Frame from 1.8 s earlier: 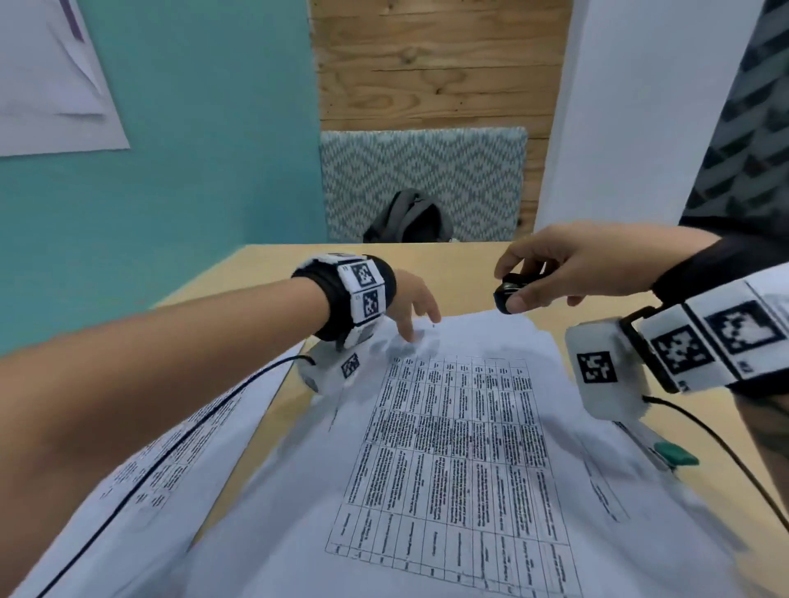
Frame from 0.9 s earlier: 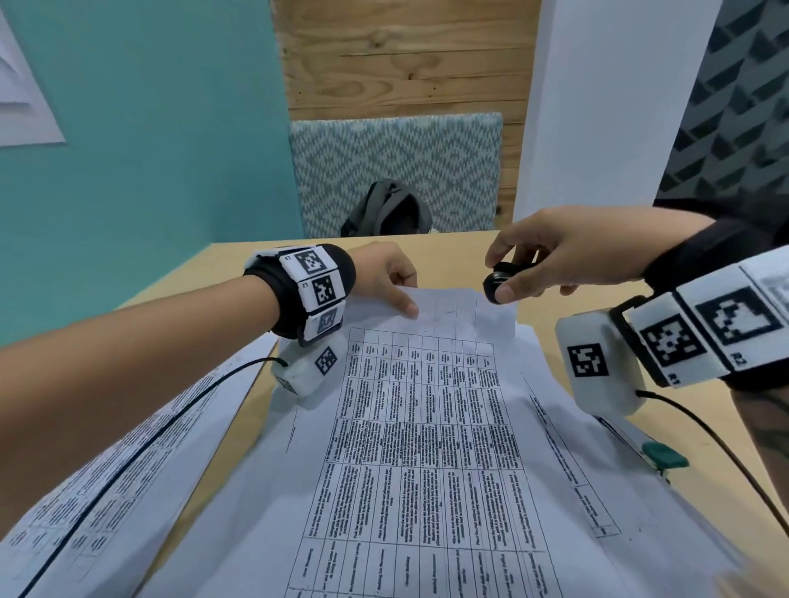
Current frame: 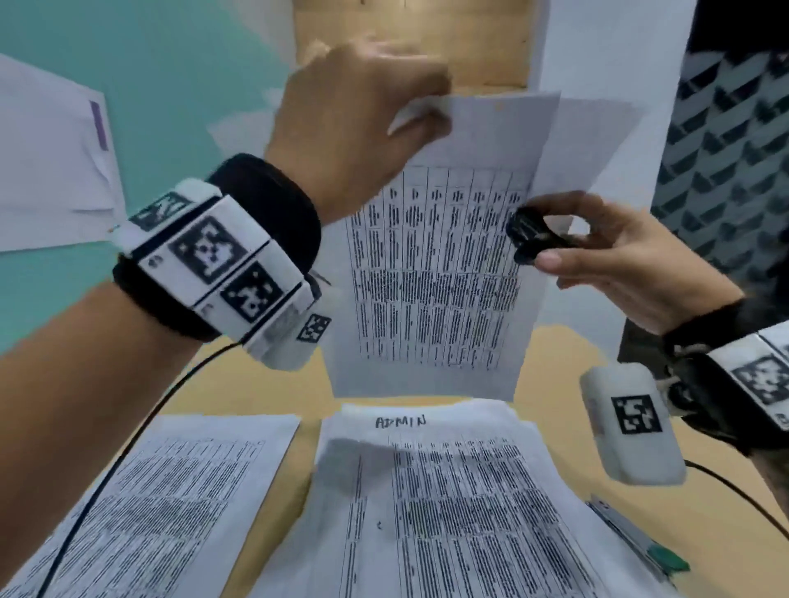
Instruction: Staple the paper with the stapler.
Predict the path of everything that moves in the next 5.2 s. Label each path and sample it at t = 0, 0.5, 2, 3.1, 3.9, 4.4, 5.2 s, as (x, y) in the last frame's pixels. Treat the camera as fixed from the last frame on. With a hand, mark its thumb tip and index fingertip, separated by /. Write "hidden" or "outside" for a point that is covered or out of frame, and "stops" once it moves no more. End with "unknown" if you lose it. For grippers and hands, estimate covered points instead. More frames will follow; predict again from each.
black staple remover: (535, 237) (550, 325) (453, 363) (457, 386) (467, 364) (476, 357) (488, 387)
stapled sheets with printed table: (434, 265) (429, 343) (416, 448) (425, 456) (419, 451) (428, 447) (425, 439)
left hand: (454, 97)/(436, 102) (315, 279)/(336, 253) (441, 344)/(409, 373) (448, 366)/(421, 381) (433, 373)/(435, 379) (440, 385)/(451, 378) (420, 369)/(429, 371)
right hand: (563, 268)/(522, 208) (624, 376)/(524, 319) (448, 396)/(432, 354) (457, 407)/(424, 375) (443, 399)/(442, 367) (449, 392)/(447, 356) (479, 426)/(463, 388)

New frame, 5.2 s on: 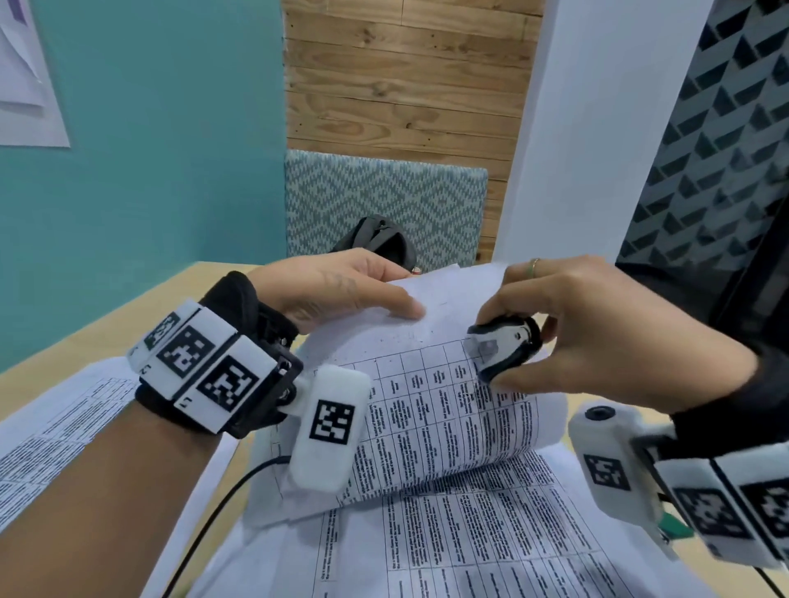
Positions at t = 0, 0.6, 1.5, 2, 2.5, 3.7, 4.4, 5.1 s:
black staple remover: (505, 344) (491, 322) (493, 332) (490, 329) (517, 301) (566, 319) (521, 351) (619, 225)
stapled sheets with printed table: (425, 401) (441, 418) (449, 425) (440, 427) (456, 418) (458, 418) (483, 435) hidden
left hand: (422, 319)/(428, 323) (446, 329)/(459, 339) (452, 318)/(446, 340) (456, 336)/(458, 344) (465, 322)/(477, 323) (443, 314)/(430, 314) (437, 325)/(473, 271) (289, 172)/(281, 172)
right hand: (493, 389)/(472, 344) (481, 347)/(465, 314) (481, 351)/(473, 328) (466, 358)/(465, 328) (486, 339)/(480, 293) (553, 372)/(526, 318) (564, 415)/(473, 337) (664, 265)/(582, 197)

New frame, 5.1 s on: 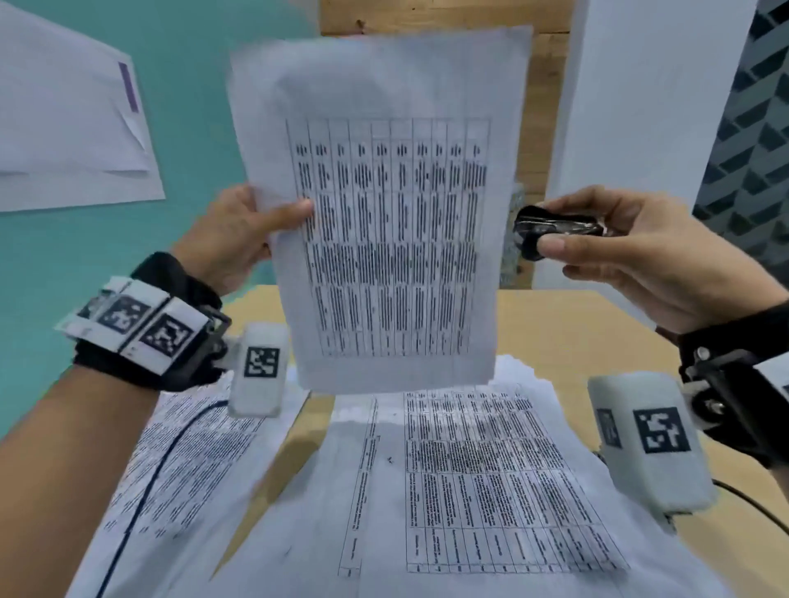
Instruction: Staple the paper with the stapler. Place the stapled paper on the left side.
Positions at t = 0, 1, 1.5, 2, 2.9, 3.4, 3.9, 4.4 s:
black staple remover: (555, 231) (508, 377) (568, 335) (594, 323) (563, 324) (563, 243) (587, 245) (587, 247)
stapled sheets with printed table: (388, 228) (145, 472) (133, 427) stops
stapled sheets marked ADMIN: (475, 462) (475, 462) (475, 462) (486, 451) (465, 347) (437, 217) (416, 132) (407, 203)
left hand: (317, 210)/(315, 208) (143, 395)/(118, 363) (419, 367)/(429, 353) (442, 383)/(434, 359) (445, 208)/(433, 218) (446, 142)/(433, 161) (312, 231)/(338, 242) (328, 240)/(382, 246)
right hand: (570, 257)/(538, 211) (468, 373)/(486, 376) (529, 327)/(539, 333) (557, 313)/(564, 314) (529, 317)/(539, 310) (561, 249)/(535, 219) (638, 236)/(541, 231) (647, 240)/(552, 223)

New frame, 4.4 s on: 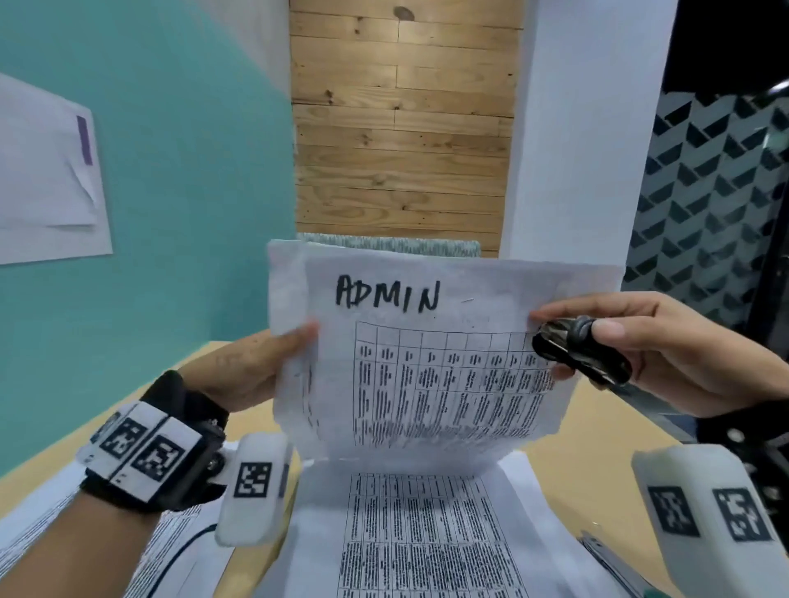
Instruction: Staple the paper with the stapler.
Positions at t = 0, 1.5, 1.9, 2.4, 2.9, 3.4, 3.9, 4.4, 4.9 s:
black staple remover: (579, 351) (470, 389) (459, 413) (458, 423) (460, 428) (469, 428) (488, 401) (488, 396) (499, 415)
stapled sheets marked ADMIN: (438, 364) (422, 501) (413, 515) (411, 527) (417, 531) (418, 530) (429, 510) (438, 504) (411, 496)
left hand: (310, 333)/(364, 331) (419, 390)/(420, 389) (432, 390)/(443, 378) (426, 388)/(442, 358) (433, 395)/(447, 378) (434, 407)/(447, 401) (436, 425)/(448, 400) (442, 412)/(453, 396) (411, 401)/(414, 396)
right hand: (646, 360)/(538, 319) (448, 428)/(437, 356) (454, 446)/(418, 395) (453, 450)/(417, 407) (452, 454)/(414, 417) (452, 449)/(434, 422) (458, 440)/(447, 390) (462, 427)/(449, 379) (480, 452)/(461, 417)

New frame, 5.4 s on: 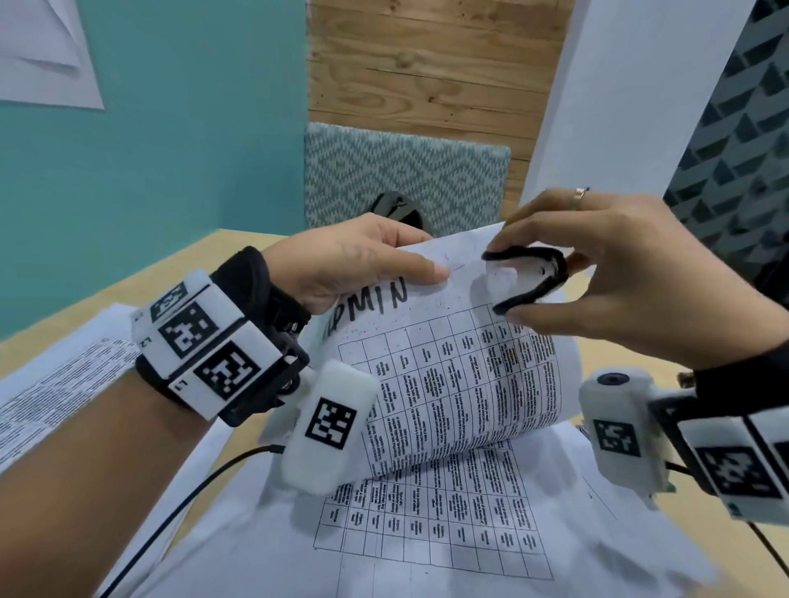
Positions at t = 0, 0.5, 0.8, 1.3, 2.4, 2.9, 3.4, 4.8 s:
black staple remover: (528, 275) (507, 279) (507, 283) (512, 282) (511, 285) (491, 282) (522, 255) (566, 305)
stapled sheets marked ADMIN: (444, 364) (442, 371) (445, 373) (445, 372) (441, 379) (441, 390) (451, 375) (418, 344)
left hand: (447, 278)/(458, 281) (465, 280)/(443, 289) (460, 276)/(472, 297) (459, 272)/(466, 297) (460, 291)/(468, 297) (465, 296)/(482, 291) (471, 276)/(469, 281) (424, 257)/(441, 238)
right hand: (511, 315)/(484, 267) (493, 302)/(466, 265) (491, 303)/(464, 266) (499, 307)/(472, 265) (487, 305)/(478, 280) (463, 316)/(470, 268) (475, 294)/(487, 251) (568, 368)/(524, 316)

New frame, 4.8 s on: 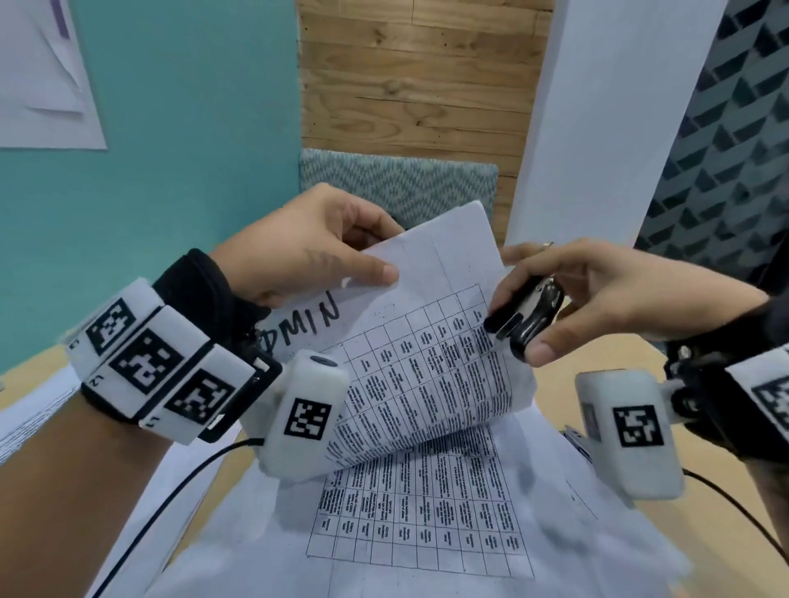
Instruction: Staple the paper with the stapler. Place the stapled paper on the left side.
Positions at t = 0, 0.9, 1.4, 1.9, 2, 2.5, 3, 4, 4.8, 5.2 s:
black staple remover: (528, 316) (558, 235) (471, 311) (466, 336) (467, 340) (516, 328) (531, 316) (529, 324) (580, 204) (584, 202)
stapled sheets marked ADMIN: (401, 358) (415, 246) (129, 335) (131, 466) stops
stapled sheets with printed table: (413, 493) (413, 493) (413, 493) (413, 493) (413, 493) (413, 493) (413, 493) (435, 428) (519, 136) hidden
left hand: (400, 277)/(416, 259) (325, 256)/(333, 239) (137, 244)/(90, 239) (83, 365)/(64, 353) (105, 333)/(82, 301) (389, 364)/(391, 337) (387, 372)/(389, 350) (419, 325)/(405, 314) (475, 63)/(438, 62) (370, 155)/(358, 135)
right hand: (530, 373)/(493, 328) (546, 302)/(525, 232) (512, 332)/(446, 294) (483, 384)/(431, 334) (454, 378)/(433, 346) (486, 343)/(500, 334) (499, 332)/(511, 321) (504, 343)/(512, 329) (577, 226)/(551, 182) (670, 243)/(554, 192)

